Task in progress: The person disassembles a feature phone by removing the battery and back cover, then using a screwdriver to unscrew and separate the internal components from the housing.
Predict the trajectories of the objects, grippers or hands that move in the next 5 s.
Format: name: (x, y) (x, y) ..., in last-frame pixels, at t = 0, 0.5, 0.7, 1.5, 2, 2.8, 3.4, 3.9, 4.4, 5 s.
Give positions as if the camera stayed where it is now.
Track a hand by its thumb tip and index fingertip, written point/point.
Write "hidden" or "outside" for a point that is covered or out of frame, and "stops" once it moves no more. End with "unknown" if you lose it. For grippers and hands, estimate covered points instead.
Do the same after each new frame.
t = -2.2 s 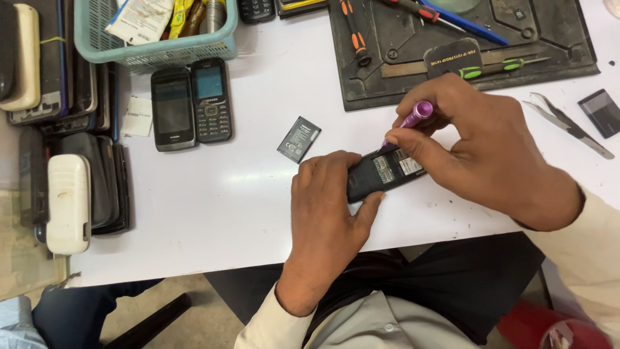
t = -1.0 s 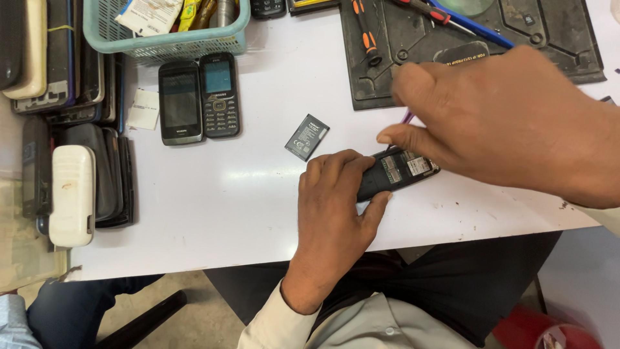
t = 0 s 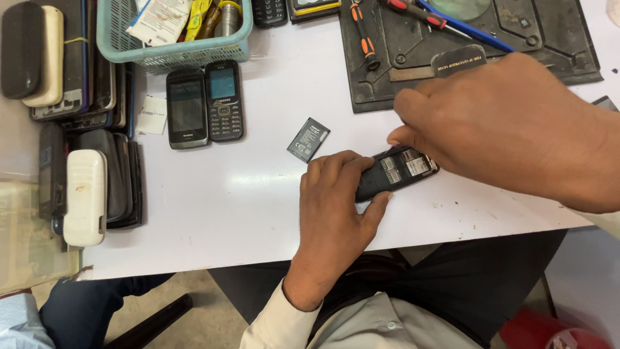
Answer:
purple precision screwdriver: hidden hidden hidden hidden (413, 150) (401, 152) (405, 152) (410, 146) (489, 114) (422, 133)
black phone battery with white print: (308, 140) (316, 137) (311, 130) (377, 119) (387, 124) (407, 134) stops
left hand: (388, 196)/(369, 161) (323, 153)/(304, 138) (323, 150)/(306, 132) (369, 121)/(369, 114) (382, 163)/(369, 132) (395, 190)/(383, 162) (399, 189)/(386, 160) (394, 190)/(383, 161) (397, 191)/(371, 159) (398, 194)/(374, 165)
right hand: (411, 140)/(443, 125) (408, 153)/(430, 130) (416, 153)/(429, 137) (429, 154)/(423, 138) (418, 149)/(459, 136) (418, 145)/(454, 136) (417, 146)/(415, 125) (419, 149)/(419, 133) (492, 120)/(509, 105) (419, 157)/(412, 141)

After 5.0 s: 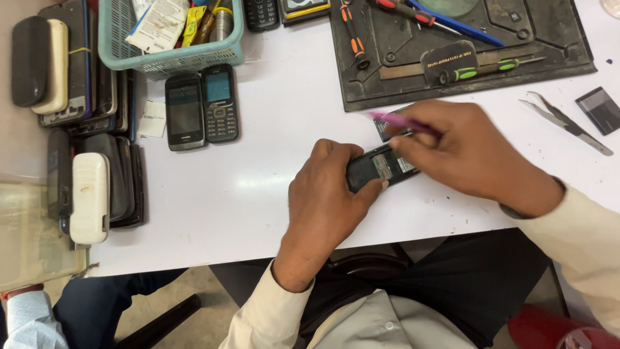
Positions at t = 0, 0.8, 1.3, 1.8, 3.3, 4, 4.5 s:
black feature phone body: (385, 166) (373, 169) (373, 174) (354, 182) (370, 160) (359, 161) (335, 158)
purple precision screwdriver: (404, 123) (375, 104) (386, 26) (447, 56) (467, 124) (429, 135) (461, 128)
left hand: (381, 186)/(358, 157) (371, 189)/(348, 160) (373, 196)/(346, 171) (338, 191)/(350, 154) (368, 184)/(372, 133) (366, 184)/(354, 124) (334, 186)/(314, 132)
right hand: (402, 147)/(395, 132) (375, 133)/(388, 126) (382, 49)/(402, 45) (463, 68)/(466, 58) (459, 124)/(474, 115) (413, 139)/(422, 125) (448, 128)/(463, 117)

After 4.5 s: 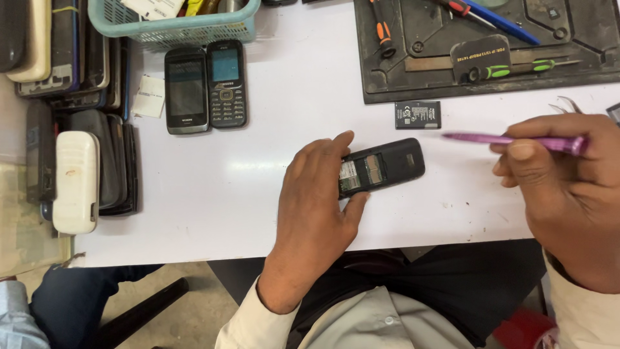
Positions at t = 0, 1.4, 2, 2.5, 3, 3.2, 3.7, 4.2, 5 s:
black feature phone body: (375, 168) (412, 187) (447, 173) (441, 178) (421, 178) (417, 171) (418, 164) (444, 192) (443, 192)
purple precision screwdriver: (513, 142) (497, 131) stops
left hand: (363, 195)/(349, 135) (384, 185)/(373, 140) (401, 166)/(419, 117) (405, 168)/(418, 128) (396, 155)/(399, 136) (404, 170)/(401, 135) (422, 184)/(405, 123) (421, 181)/(423, 123) (404, 194)/(417, 159)
right hand: (511, 144)/(525, 132) (423, 222)/(444, 149) (444, 208)/(449, 159) (444, 210)/(438, 172) (419, 202)/(419, 181) (416, 198)/(414, 183) (436, 188)/(410, 181) (484, 164)/(424, 188) (442, 228)/(434, 160)

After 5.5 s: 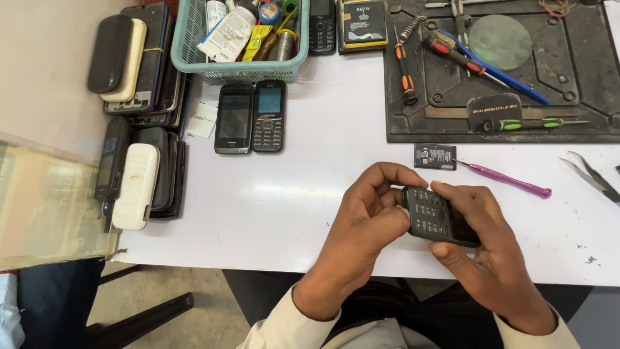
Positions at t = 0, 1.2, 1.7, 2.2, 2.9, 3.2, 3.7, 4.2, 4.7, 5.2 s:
black feature phone body: (441, 217) (434, 207) (432, 197) (437, 193) (434, 193) (424, 198) (439, 208) (438, 205) (421, 198) (411, 197)
phone front cover with keypad: (442, 215) (439, 202) (439, 194) (446, 191) (444, 191) (431, 196) (447, 207) (447, 203) (431, 196) (428, 195)
left hand: (404, 217)/(418, 185) (432, 212)/(431, 154) (432, 204)/(416, 132) (443, 220)/(424, 126) (437, 230)/(415, 125) (398, 158)/(419, 141) (424, 152)/(465, 192) (430, 155)/(458, 192) (399, 146)/(441, 164) (394, 149)/(430, 165)
right hand: (430, 245)/(435, 187) (415, 229)/(443, 184) (419, 231)/(442, 179) (454, 245)/(451, 188) (443, 245)/(448, 186) (428, 251)/(438, 189) (476, 145)/(460, 160) (463, 138)/(463, 169) (446, 187)/(467, 166) (413, 228)/(435, 196)

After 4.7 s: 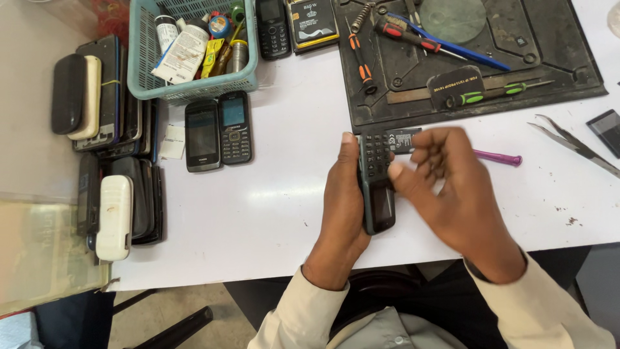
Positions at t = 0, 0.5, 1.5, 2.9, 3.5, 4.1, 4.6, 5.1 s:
black feature phone body: (376, 184) (366, 185) (362, 186) (331, 181) (371, 193) (384, 200) (384, 201) (395, 195)
phone front cover with keypad: (379, 181) (376, 181) (395, 159) (332, 153) stops
left hand: (345, 137)/(392, 148) (337, 141)/(380, 150) (317, 151)/(355, 142) (276, 156)/(323, 132) (325, 184)/(340, 154) (367, 221)/(361, 188) (336, 196)/(365, 190) (367, 212)/(374, 186)
right hand: (395, 170)/(416, 145) (373, 214)/(393, 180) (396, 199)/(399, 172) (362, 228)/(375, 177) (400, 236)/(411, 174) (429, 210)/(434, 167) (425, 209)/(426, 166) (425, 197)/(419, 166)

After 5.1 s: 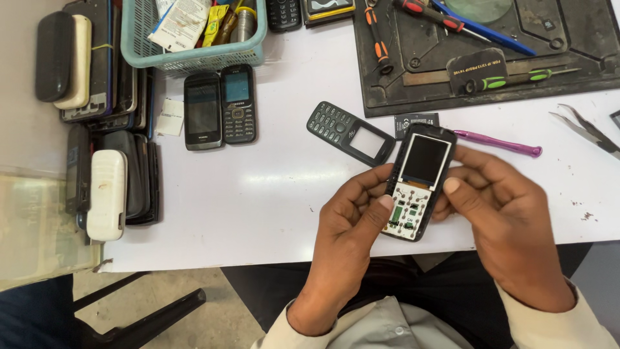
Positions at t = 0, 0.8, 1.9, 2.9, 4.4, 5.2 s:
black feature phone body: (418, 181) (422, 182) (419, 179) (446, 163) (420, 212) (357, 193)
left hand: (388, 197)/(394, 171) (396, 191)/(389, 155) (430, 179)/(399, 158) (416, 222)/(395, 185) (397, 183)/(408, 177) (342, 168)/(367, 174)
right hand: (450, 184)/(443, 151) (445, 200)/(437, 176) (436, 209)/(437, 181) (470, 182)/(462, 159) (454, 201)/(437, 197) (489, 149)/(493, 125)

